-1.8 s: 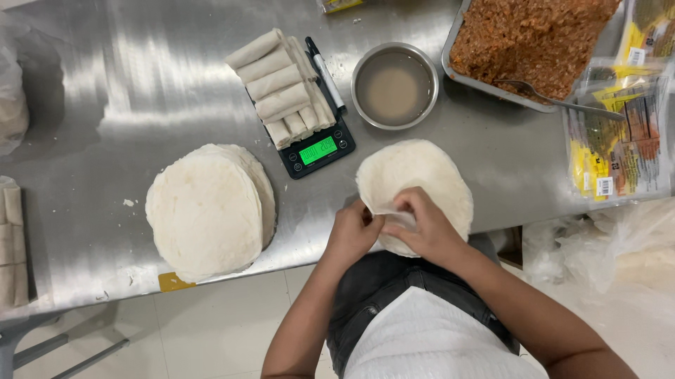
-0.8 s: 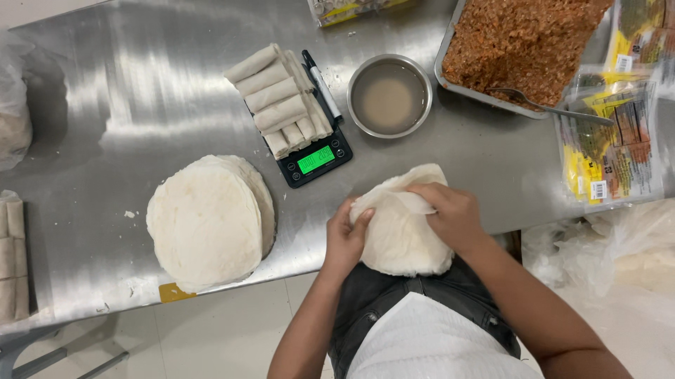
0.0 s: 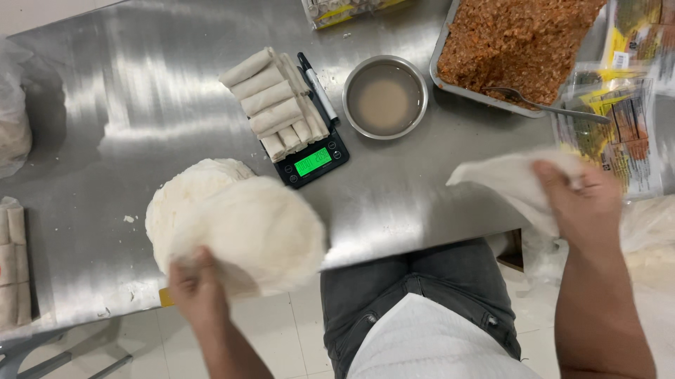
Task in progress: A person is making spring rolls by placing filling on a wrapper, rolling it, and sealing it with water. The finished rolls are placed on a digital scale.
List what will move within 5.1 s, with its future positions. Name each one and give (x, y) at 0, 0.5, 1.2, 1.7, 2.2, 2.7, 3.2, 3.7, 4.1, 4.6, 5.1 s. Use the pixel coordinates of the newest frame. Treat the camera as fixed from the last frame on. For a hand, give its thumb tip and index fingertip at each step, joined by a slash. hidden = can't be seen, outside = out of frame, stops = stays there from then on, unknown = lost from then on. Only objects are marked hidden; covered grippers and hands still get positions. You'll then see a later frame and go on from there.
thin round wrapper / spring roll: (517, 183) (414, 214) (388, 200) (396, 204) (396, 204) (396, 197) (397, 194) (399, 198) stops
metal fork: (546, 107) (546, 107) (546, 107) (546, 107) (546, 107) (544, 106) (596, 74) (571, 115) (444, 220) (473, 205) (470, 217)
left hand: (199, 248)/(203, 259) (304, 199)/(358, 198) (401, 197)/(395, 174) (403, 207)/(411, 181) (402, 209)/(384, 179) (402, 239)/(406, 230) (398, 237)/(395, 228) (399, 242)/(402, 236) (398, 245)/(398, 241) (409, 237)/(398, 230) (417, 235)/(398, 231)
right hand: (539, 169)/(539, 162) (458, 190)/(451, 180) (419, 266)/(401, 252) (436, 212)/(420, 203) (435, 161)/(435, 127) (550, 116)/(561, 95) (641, 100)/(591, 76) (577, 114)/(582, 116) (453, 216)/(442, 215) (479, 202)/(476, 207) (470, 222)/(464, 212)

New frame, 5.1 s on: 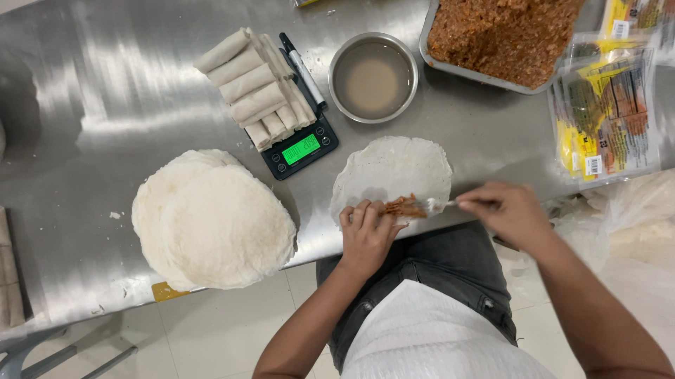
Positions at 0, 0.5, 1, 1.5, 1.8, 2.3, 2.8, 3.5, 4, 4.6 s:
thin round wrapper / spring roll: (392, 182) (395, 176) (392, 178) (392, 172) (399, 171) (409, 169) (392, 170) (391, 166) (390, 186) (390, 180)
metal fork: (462, 202) (543, 90) stops
left hand: (407, 222)/(388, 219) (382, 192)/(383, 184) (398, 207)/(391, 207) (363, 206)/(364, 203) (371, 210)/(377, 200) (394, 201)/(416, 192) (379, 201)/(391, 195) (384, 192)/(390, 181) (373, 191)/(379, 184) (389, 194)/(396, 185)
right hand: (462, 207)/(456, 197) (505, 133)/(481, 114) (409, 208)/(402, 203) (395, 200)/(383, 195) (393, 200)/(377, 201) (439, 195)/(433, 188) (408, 203)/(394, 196) (404, 189)/(396, 180) (403, 185)/(402, 184) (405, 131)/(378, 116)

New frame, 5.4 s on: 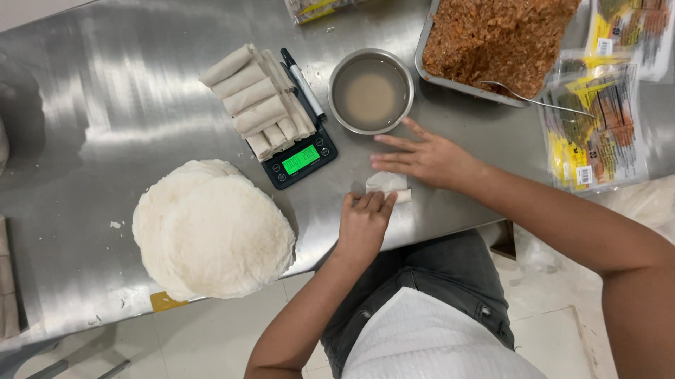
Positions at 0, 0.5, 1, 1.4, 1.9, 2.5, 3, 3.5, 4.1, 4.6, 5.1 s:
thin round wrapper / spring roll: (389, 189) (393, 188) (388, 193) (387, 184) (387, 173) (385, 186) (344, 168) (224, 72) (237, 82) stops
small stack of round wrappers: (230, 236) (230, 236) (230, 236) (230, 236) (230, 236) (230, 236) (230, 236) (230, 236) (227, 238) (379, 202) (388, 194)
left hand: (386, 205)/(395, 197) (389, 206)/(391, 194) (379, 198)/(378, 192) (379, 195)/(381, 183) (373, 177)/(379, 175) (381, 206)/(357, 177) (359, 208)/(326, 177) (346, 216)/(349, 200) (364, 237)/(373, 220) (344, 242)/(343, 229) (364, 235)/(366, 233)
right hand: (405, 165)/(373, 166) (438, 187)/(404, 177) (400, 197)/(395, 191) (398, 189)/(388, 179) (407, 170)/(393, 165) (384, 189)/(380, 160) (340, 172)/(335, 157) (235, 90)/(222, 82) (264, 225)/(266, 211) (418, 192)/(417, 185) (371, 230)/(366, 229)

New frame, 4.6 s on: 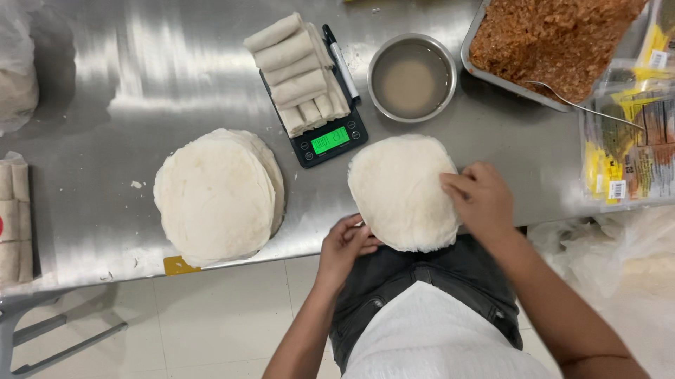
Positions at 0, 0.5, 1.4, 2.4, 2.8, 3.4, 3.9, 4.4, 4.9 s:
small stack of round wrappers: (404, 193) (415, 186) (412, 226) (257, 216) (251, 210) stops
ragged thin wrapper / spring roll: hidden hidden (416, 175) (533, 175) (431, 179) stops
left hand: (366, 228)/(364, 216) (386, 224)/(388, 222) (374, 218)/(373, 191) (198, 219)/(204, 226) (365, 206)/(376, 199) (376, 209)/(378, 203) (401, 216)/(398, 211) (406, 212)/(404, 209) (401, 211)/(403, 212)
right hand: (446, 187)/(446, 180) (397, 219)/(392, 217) (421, 199)/(407, 193) (589, 152)/(604, 162) (421, 212)/(411, 186) (396, 229)/(392, 213) (405, 218)/(398, 203) (409, 214)/(404, 201) (415, 206)/(407, 207)

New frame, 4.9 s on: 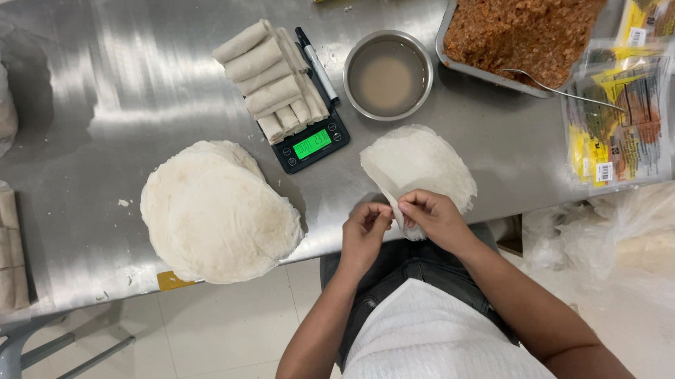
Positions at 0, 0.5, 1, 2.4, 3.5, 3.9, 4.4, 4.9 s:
ragged thin wrapper / spring roll: (419, 176) (420, 177) (418, 176) (417, 172) (413, 200) (407, 206) stops
left hand: (387, 211)/(390, 211) (382, 216)/(381, 205) (386, 217)/(380, 205) (372, 211)/(374, 193) (369, 208)/(376, 175) (371, 208)/(391, 181) (368, 199)/(374, 178) (384, 184)/(381, 183)
right hand: (401, 204)/(394, 206) (388, 212)/(383, 214) (393, 208)/(390, 215) (410, 187)/(401, 186) (407, 189)/(393, 186) (405, 183)/(403, 178) (412, 178)/(405, 178) (418, 179)/(410, 173)

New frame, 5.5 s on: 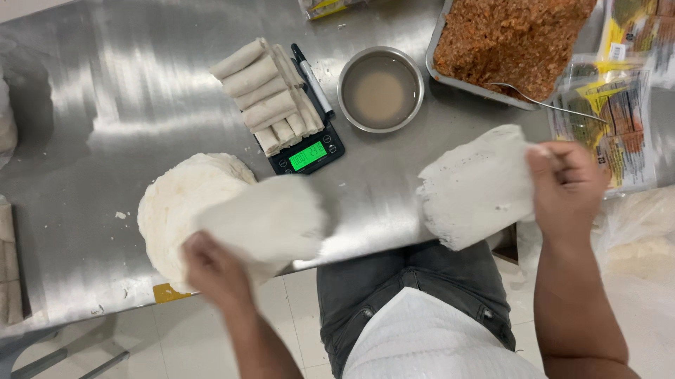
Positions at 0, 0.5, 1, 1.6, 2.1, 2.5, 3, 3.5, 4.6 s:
metal fork: (545, 104) (545, 104) (553, 99) (527, 86) (440, 213) (456, 199) (532, 85) (532, 98) (532, 98)
ragged thin wrapper / spring roll: (478, 186) (393, 200) (380, 196) (383, 198) (385, 192) (383, 196) (383, 189) (385, 183) (396, 181)
ragged thin round wrapper: (264, 223) (243, 221) stops
left hand: (199, 238)/(209, 236) (356, 193)/(349, 182) (435, 198)/(419, 162) (409, 258)/(413, 265) (394, 239)/(404, 249) (406, 236)/(417, 245) (392, 221)/(404, 222) (394, 219)/(387, 221) (387, 212)/(406, 204)
right hand: (531, 150)/(535, 156) (433, 167)/(432, 136) (553, 100)/(549, 98) (524, 88)/(523, 85) (441, 213)/(441, 209) (464, 195)/(460, 199) (573, 96)/(536, 83) (406, 218)/(398, 214) (431, 206)/(423, 199)

